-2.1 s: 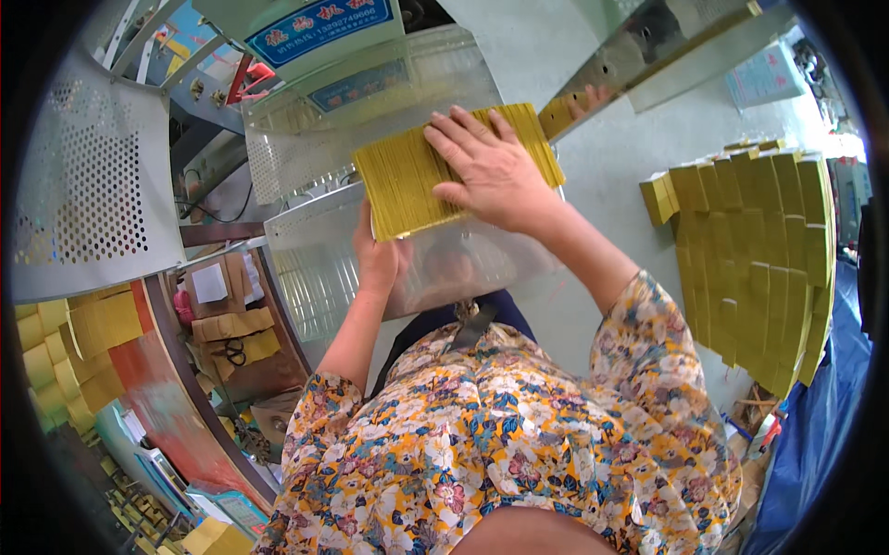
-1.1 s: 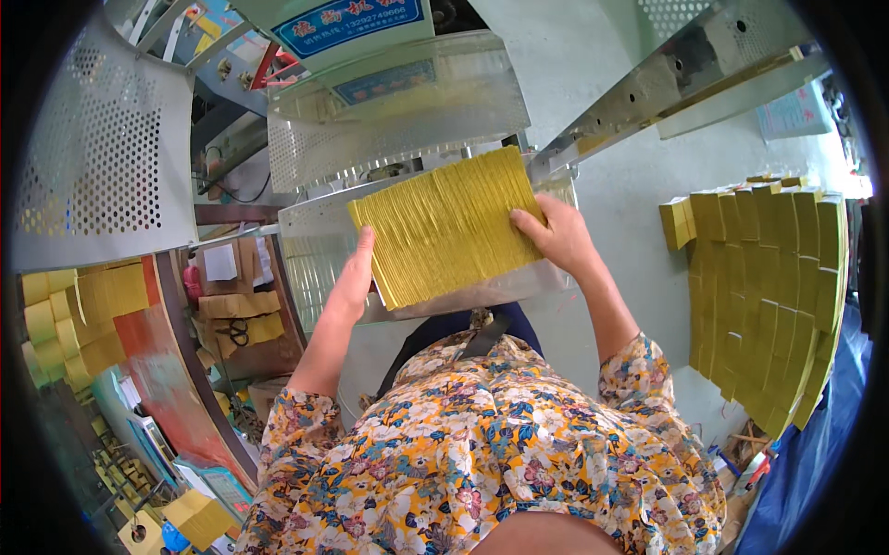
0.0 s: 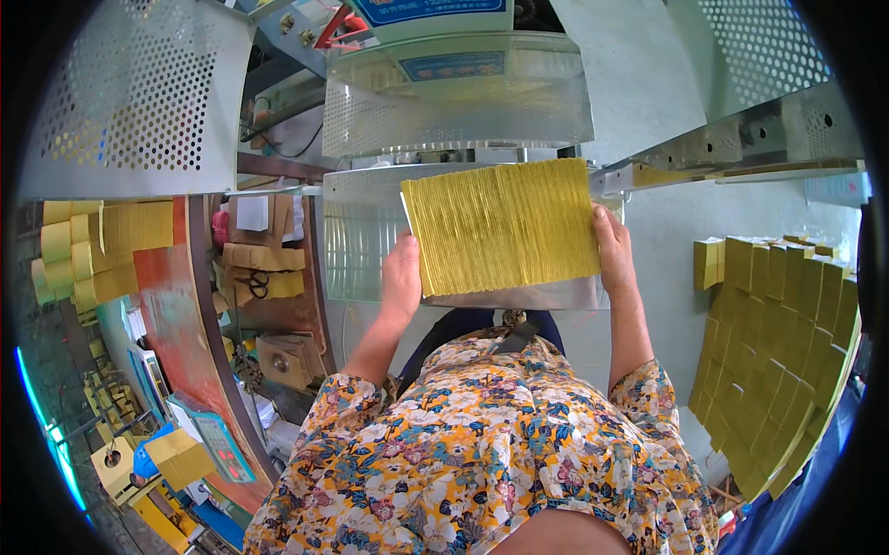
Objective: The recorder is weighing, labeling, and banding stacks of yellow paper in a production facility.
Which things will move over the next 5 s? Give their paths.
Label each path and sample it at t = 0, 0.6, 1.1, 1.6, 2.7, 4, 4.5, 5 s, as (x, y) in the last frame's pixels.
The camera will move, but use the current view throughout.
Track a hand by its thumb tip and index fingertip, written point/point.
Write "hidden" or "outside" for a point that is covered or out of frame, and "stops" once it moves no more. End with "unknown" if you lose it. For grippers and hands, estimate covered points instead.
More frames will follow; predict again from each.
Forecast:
yellow paper stack: (500, 228) (501, 224) (492, 182) (494, 137) (494, 150) (470, 228) (462, 231) (457, 233)
left hand: (410, 240)/(424, 233) (395, 224)/(414, 212) (401, 170)/(437, 158) (424, 134)/(434, 112) (450, 169)/(453, 148) (393, 215)/(421, 213) (382, 210)/(413, 203) (382, 208)/(393, 207)
right hand: (597, 209)/(581, 205) (598, 211)/(581, 191) (574, 193)/(573, 162) (571, 137)/(566, 117) (550, 154)/(543, 135) (554, 234)/(537, 215) (541, 243)/(540, 241) (522, 252)/(527, 245)

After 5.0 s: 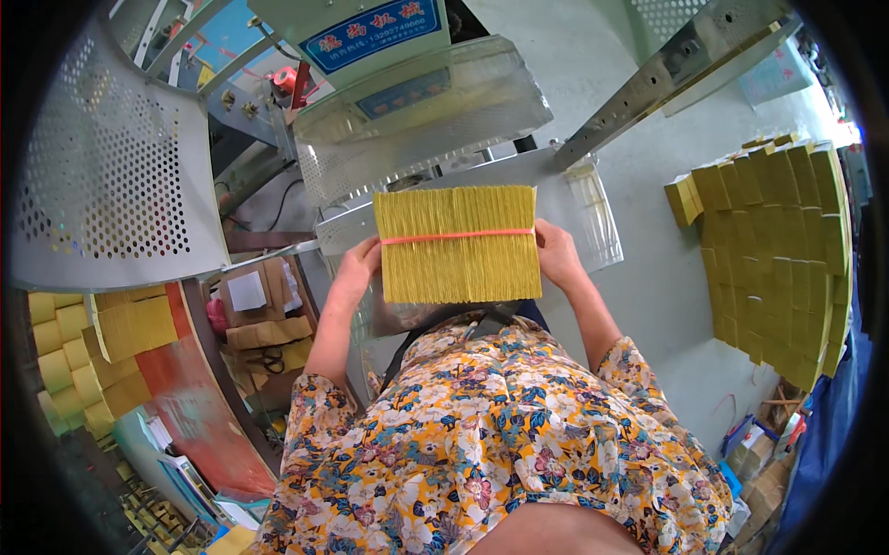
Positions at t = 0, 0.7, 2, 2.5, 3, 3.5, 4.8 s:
yellow paper stack: (457, 243) (444, 240) (775, 353) (834, 322) (840, 291) (838, 291) (836, 285)
left hand: (380, 241)/(389, 239) (372, 237)/(389, 228) (792, 317)/(786, 312) (842, 286)/(838, 290) (847, 263)/(836, 252) (829, 283)/(842, 278) (823, 297)/(832, 286)
right hand: (521, 240)/(524, 233) (506, 219)/(497, 219) (759, 374)/(758, 362) (827, 349)/(824, 340) (833, 310)/(828, 303) (830, 317)/(827, 309) (827, 316)/(829, 310)

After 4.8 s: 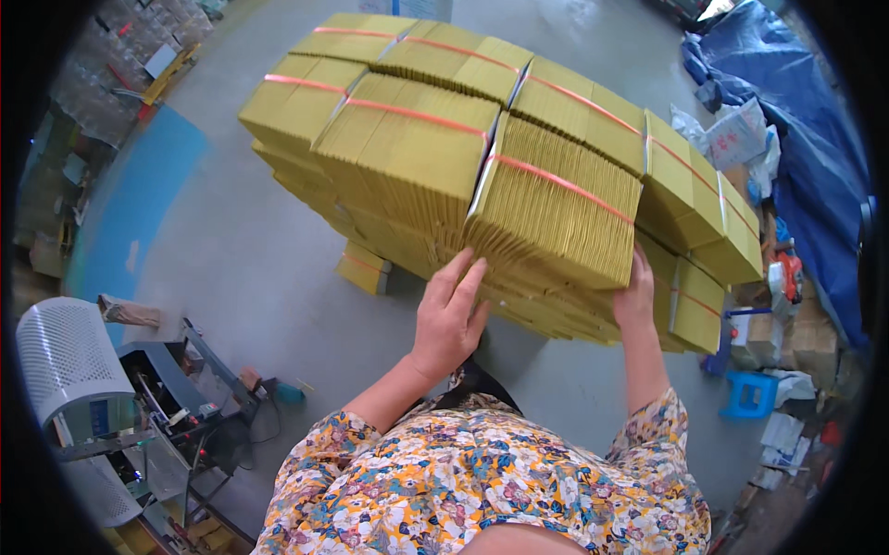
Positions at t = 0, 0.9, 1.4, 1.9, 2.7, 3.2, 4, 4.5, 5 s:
yellow paper stack: (556, 203) (570, 211) (573, 210) (585, 200) (590, 191) (552, 241) hidden hidden hidden
left hand: (481, 304)/(481, 262) (516, 248)/(490, 213) (522, 185)/(502, 136) (538, 173)/(523, 126) (552, 191)/(527, 127) (378, 305)/(326, 262) (291, 551)/(280, 550) outside outside
right hand: (617, 257)/(621, 235) (624, 250)/(619, 236) (604, 260)/(612, 232) (635, 239)/(619, 224) (654, 241)/(664, 212) (460, 275)/(437, 244) (265, 543)/(262, 545) outside outside

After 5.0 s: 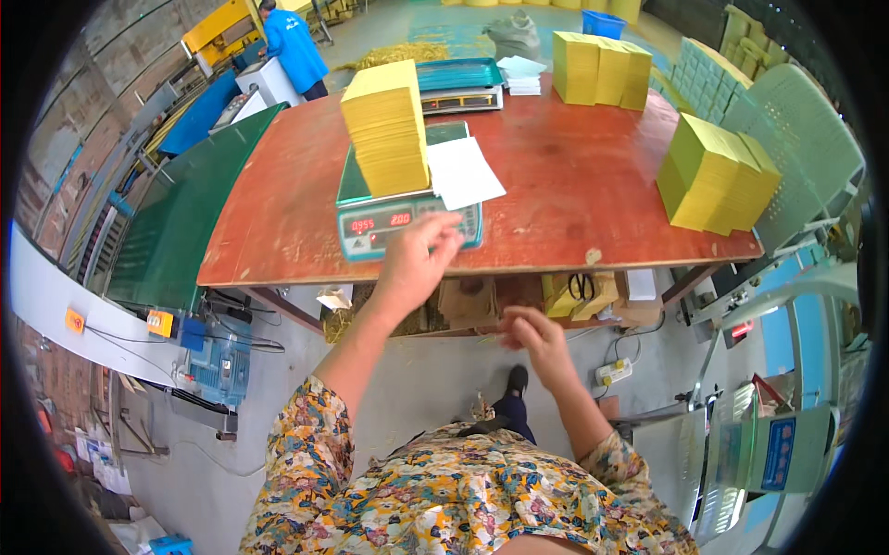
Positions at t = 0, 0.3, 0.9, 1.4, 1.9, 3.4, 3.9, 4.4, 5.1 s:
white paper sheet: (464, 172) (464, 175) (458, 174) (454, 188) (452, 183) (454, 180) (456, 181) (459, 180) (472, 142)
white paper sheet: hidden hidden (468, 182) (465, 189) (466, 188) (465, 181) (470, 182) (474, 181) (520, 148)
left hand: (458, 237)/(458, 219) (465, 171)/(458, 179) (460, 170)/(458, 181) (459, 165)/(462, 177) (458, 165)/(460, 179) (461, 170)/(463, 179) (461, 170)/(462, 179) (457, 172)/(463, 178) (455, 159)/(457, 150)
right hand: (518, 321)/(508, 314) (514, 197)/(501, 201) (475, 179)/(472, 168) (477, 175)/(473, 171) (472, 180)/(469, 174) (474, 187)/(472, 178) (475, 177)/(471, 171) (473, 169)/(474, 175) (552, 160)/(556, 169)

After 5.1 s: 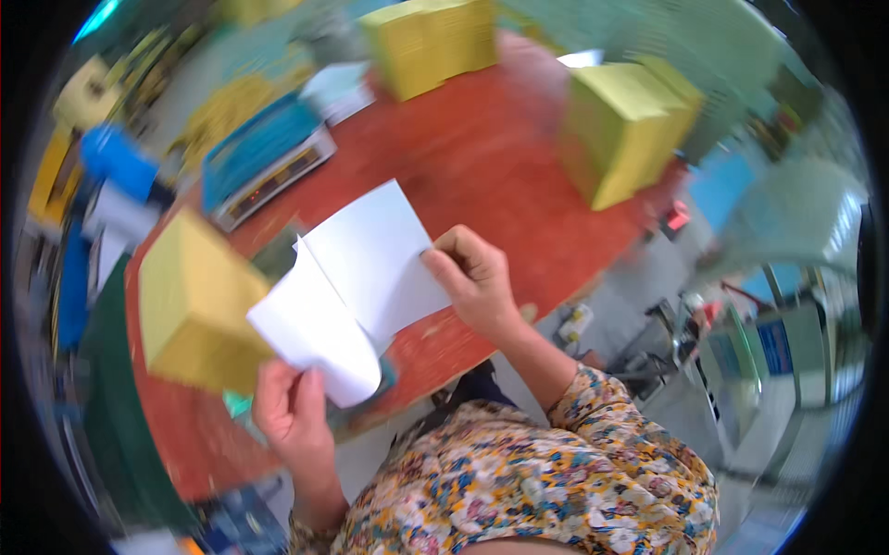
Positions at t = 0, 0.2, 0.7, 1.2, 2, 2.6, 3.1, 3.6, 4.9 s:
yellow paper stack: (606, 136) (606, 136) (606, 136) (606, 136) (606, 136) (606, 136) (612, 147) (617, 176) (675, 458)
white paper sheet: (314, 327) (471, 309) (624, 52) (596, 92) (604, 91) (599, 97) (603, 104) (615, 148) (682, 435)
white paper sheet: (378, 259) (507, 263) (538, 270) (548, 273) (547, 274) (546, 276) (603, 222) (605, 259) (697, 493)
left hand: (311, 372)/(305, 356) (409, 349)/(418, 332) (598, 54)/(589, 44) (586, 88)/(555, 69) (595, 87)/(569, 62) (583, 94)/(560, 69) (614, 98)/(588, 72) (623, 145)/(613, 112) (679, 446)/(689, 420)
right hand: (429, 255)/(440, 262) (538, 255)/(536, 250) (562, 260)/(562, 260) (566, 261)/(563, 262) unknown

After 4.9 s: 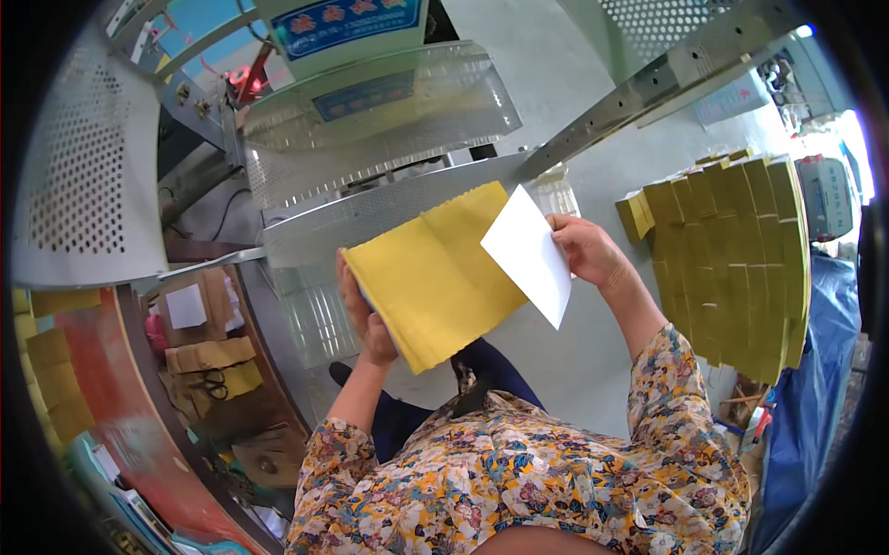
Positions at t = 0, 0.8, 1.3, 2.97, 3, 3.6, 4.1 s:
yellow paper stack: (432, 276) (442, 275) (453, 271) (455, 192) (459, 189) (478, 185) (480, 176)
white paper sheet: (529, 254) (530, 238) (540, 224) hidden hidden hidden hidden
left hand: (372, 313)/(351, 265) (362, 312)/(351, 278) (363, 309)/(358, 279) (392, 246)/(392, 229) (395, 240)/(396, 223) (414, 220)/(413, 200) (423, 217)/(412, 190)
right hand: (555, 234)/(541, 234) (524, 234)/(517, 226) (549, 216)/(526, 224) (543, 177)/(534, 160) (546, 175)/(538, 159) (605, 189)/(611, 155) (500, 183)/(504, 107)

